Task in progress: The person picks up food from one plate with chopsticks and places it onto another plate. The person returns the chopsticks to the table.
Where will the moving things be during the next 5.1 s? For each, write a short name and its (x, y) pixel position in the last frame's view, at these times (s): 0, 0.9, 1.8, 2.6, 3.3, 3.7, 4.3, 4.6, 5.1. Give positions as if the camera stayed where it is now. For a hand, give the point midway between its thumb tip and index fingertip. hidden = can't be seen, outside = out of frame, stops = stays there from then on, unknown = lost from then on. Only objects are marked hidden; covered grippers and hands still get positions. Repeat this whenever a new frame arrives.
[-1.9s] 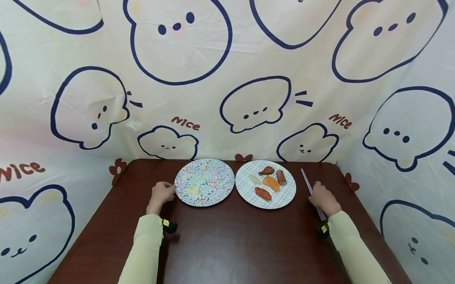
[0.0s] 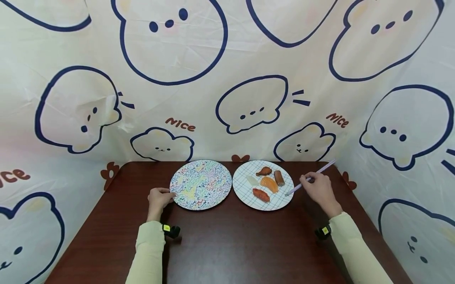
pair of lilac chopsticks: (311, 177) (308, 180) (279, 181) (275, 180) (275, 183) (272, 185) (270, 187) stops
right hand: (298, 178) (296, 177) (261, 176) (261, 177) (260, 182) (258, 182) (260, 188) (257, 188) (257, 186)

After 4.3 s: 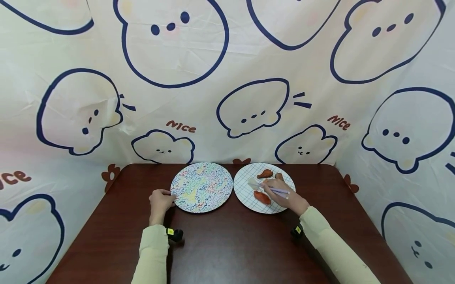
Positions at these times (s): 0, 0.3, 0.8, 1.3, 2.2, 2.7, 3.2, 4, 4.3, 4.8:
pair of lilac chopsticks: (271, 189) (270, 190) (271, 191) (271, 191) (272, 192) (269, 192) (267, 192) (261, 191) (257, 188) (254, 186)
pale white dumpling: (254, 183) (254, 183) (254, 183) (254, 184) (254, 179) (250, 178) (247, 179) (240, 177) (236, 175) (232, 174)
right hand: (261, 190) (258, 190) (258, 189) (258, 189) (257, 187) (256, 188) (254, 193) (247, 190) (242, 187) (239, 187)

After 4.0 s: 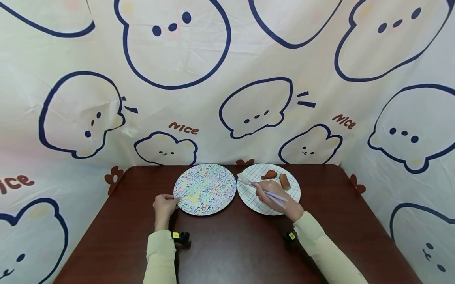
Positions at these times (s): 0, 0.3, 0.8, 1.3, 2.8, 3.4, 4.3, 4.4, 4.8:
pair of lilac chopsticks: (265, 192) (261, 190) (257, 188) (252, 188) (242, 190) (242, 189) (246, 186) (247, 187) (259, 184)
pale white dumpling: (244, 178) (239, 176) (235, 176) (231, 180) (226, 186) (225, 186) (228, 184) stops
right hand: (251, 191) (245, 189) (243, 188) (238, 192) (230, 192) (230, 191) (235, 189) (235, 189) (245, 186)

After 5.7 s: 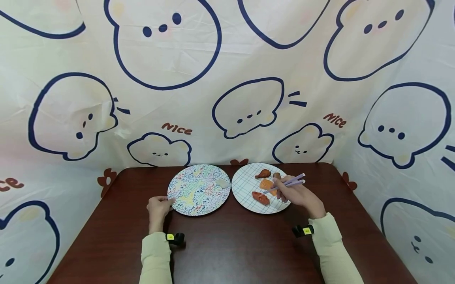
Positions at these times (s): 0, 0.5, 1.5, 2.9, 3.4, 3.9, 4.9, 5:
pair of lilac chopsticks: (285, 184) (275, 188) (275, 192) (276, 198) (276, 196) (273, 200) (270, 202) (269, 204)
right hand: (267, 187) (263, 193) (265, 196) (268, 201) (264, 196) (259, 201) (259, 205) (257, 204)

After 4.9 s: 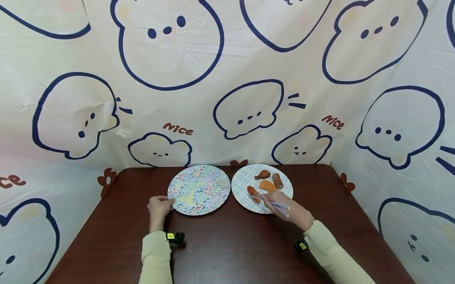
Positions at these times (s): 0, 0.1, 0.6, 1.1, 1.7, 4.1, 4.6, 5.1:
pair of lilac chopsticks: (269, 202) (269, 203) (271, 199) (271, 200) (271, 201) hidden (261, 195) (254, 196)
reddish-brown chicken wing: (254, 194) (254, 194) (256, 192) (256, 192) (256, 192) hidden (238, 173) (232, 175)

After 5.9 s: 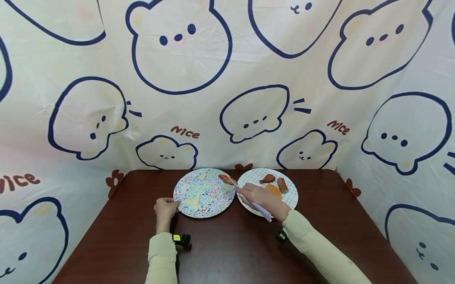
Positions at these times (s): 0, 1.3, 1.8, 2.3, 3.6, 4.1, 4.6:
pair of lilac chopsticks: (249, 200) (236, 204) (234, 202) (235, 201) (277, 189) (300, 190) (305, 190)
reddish-brown chicken wing: (226, 180) (217, 190) stops
right hand: (233, 193) (220, 199) (218, 199) (219, 198) (265, 190) (286, 188) (292, 190)

